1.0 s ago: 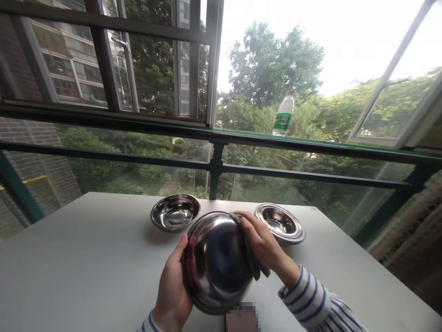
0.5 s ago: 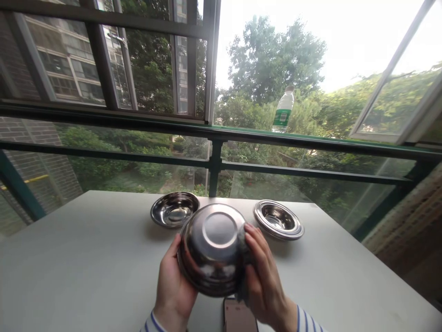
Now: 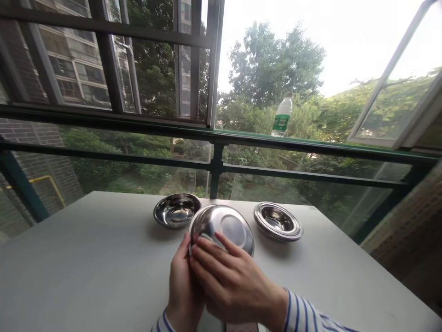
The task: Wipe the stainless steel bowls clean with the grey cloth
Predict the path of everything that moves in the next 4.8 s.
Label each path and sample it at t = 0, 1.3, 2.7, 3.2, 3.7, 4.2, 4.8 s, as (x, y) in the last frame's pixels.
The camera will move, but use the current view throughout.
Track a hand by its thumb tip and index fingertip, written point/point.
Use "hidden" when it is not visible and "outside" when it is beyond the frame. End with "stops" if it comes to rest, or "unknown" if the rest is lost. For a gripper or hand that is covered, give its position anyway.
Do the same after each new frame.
stainless steel bowl: (221, 240) (220, 240) (230, 249) stops
grey cloth: (206, 240) (268, 262) (233, 209) (235, 212) (225, 214) (223, 217) (220, 230)
left hand: (196, 238)/(201, 235) (238, 252)/(240, 263) (229, 208)/(223, 202) (221, 206)/(222, 203) (220, 204)/(222, 205) (222, 205)/(222, 199) (221, 214)/(225, 208)
right hand: (205, 287)/(188, 262) (269, 236)/(259, 231) (252, 196)/(248, 193) (258, 195)/(255, 195) (247, 207)/(249, 215) (240, 219)/(229, 212) (253, 225)/(244, 222)

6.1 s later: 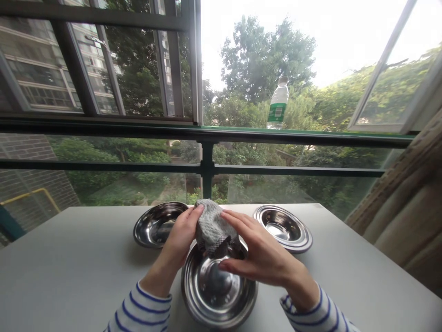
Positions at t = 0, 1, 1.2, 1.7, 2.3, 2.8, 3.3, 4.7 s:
grey cloth: (213, 228) (232, 229) (227, 229) (221, 223) (233, 235) (215, 222) (227, 223) (262, 255)
left hand: (209, 205)/(213, 207) (233, 232)/(232, 213) (223, 221)/(226, 213) (222, 222)/(222, 210) (229, 232)/(225, 218) (213, 211)/(212, 208) (220, 219)/(216, 207) (190, 256)/(191, 261)
right hand: (224, 263)/(218, 215) (249, 218)/(246, 200) (246, 230)/(230, 213) (241, 228)/(236, 205) (246, 219)/(237, 211) (228, 251)/(215, 232) (235, 227)/(233, 213) (267, 254)/(263, 239)

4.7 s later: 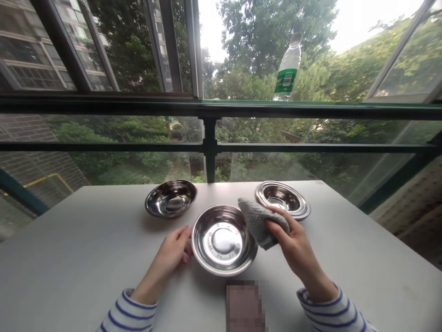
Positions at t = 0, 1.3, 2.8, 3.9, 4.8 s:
stainless steel bowl: (224, 241) (220, 233) (222, 233) (222, 231) (225, 227)
grey cloth: (262, 223) (247, 223) (240, 225) (232, 241) (207, 245)
left hand: (197, 225)/(198, 229) (200, 234)/(195, 221) (204, 233)/(201, 218) (202, 232)/(197, 216) (200, 233)/(199, 218)
right hand: (266, 222)/(263, 210) (261, 245)/(245, 236) (248, 242)/(235, 233) (238, 254)/(226, 245) (214, 272)/(206, 244)

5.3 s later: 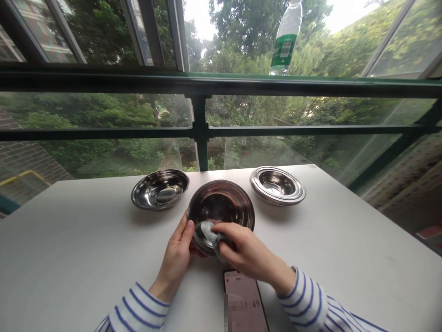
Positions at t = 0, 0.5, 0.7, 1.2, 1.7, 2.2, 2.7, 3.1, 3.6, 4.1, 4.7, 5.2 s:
grey cloth: (211, 235) (200, 223) (210, 234) (225, 207) (215, 204) (201, 236) (200, 229) (198, 227) (196, 219) (193, 222) (206, 238) (206, 239)
left hand: (197, 222)/(193, 207) (197, 223)/(193, 208) (196, 220)/(192, 206) (196, 219)/(193, 206) (197, 221)/(193, 208) (193, 221)/(191, 206) (188, 218)/(195, 205) (186, 219)/(198, 207) (188, 218)/(198, 208) (187, 218)/(195, 206) (189, 219)/(193, 203) (193, 220)/(193, 203)
right hand: (222, 244)/(209, 230) (213, 236)/(195, 234) (223, 246)/(205, 249) (223, 218)/(218, 215) (216, 214)/(206, 206) (201, 243)/(189, 235) (198, 237)/(190, 223) (194, 228)/(190, 217) (193, 224)/(192, 213) (193, 227)/(191, 218) (204, 255)/(198, 246) (208, 254)/(200, 246)

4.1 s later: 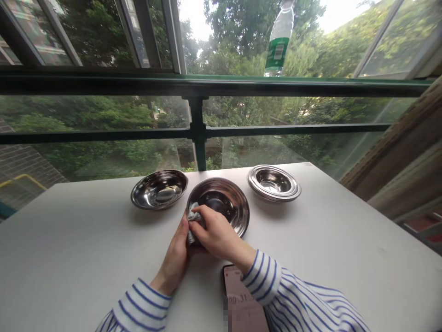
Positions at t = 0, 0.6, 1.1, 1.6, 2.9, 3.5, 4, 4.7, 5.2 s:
grey cloth: (193, 221) (206, 236) (206, 237) (206, 234) (204, 238) (216, 237) (215, 240) (204, 236) (200, 237)
left hand: (188, 217)/(195, 205) (189, 218)/(192, 203) (193, 219)/(193, 202) (193, 218)/(193, 203) (184, 216)/(187, 202) (186, 216)/(188, 202) (186, 215)/(191, 203) (197, 221)/(203, 210) (190, 218)/(205, 211)
right hand: (193, 226)/(191, 217) (204, 252)/(198, 244) (208, 252)/(201, 244) (214, 254)/(204, 244) (211, 259)/(202, 250) (224, 260)/(211, 247) (222, 265)/(208, 249) (212, 253)/(199, 236) (204, 258)/(192, 237)

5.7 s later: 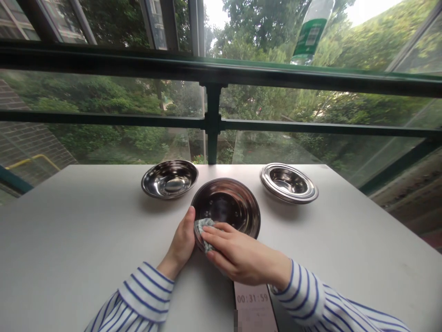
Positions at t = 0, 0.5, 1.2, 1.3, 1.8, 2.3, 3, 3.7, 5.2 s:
grey cloth: (204, 232) (214, 226) (204, 217) (206, 224) (231, 219) (218, 203) (224, 234) (211, 235) (201, 220)
right hand: (211, 255)/(200, 238) (219, 241)/(212, 246) (206, 230)/(202, 230) (209, 242)/(206, 244) (230, 218)/(232, 224) (217, 212)/(210, 209) (232, 245)/(239, 253) (218, 255)/(215, 256) (206, 236)/(201, 235)

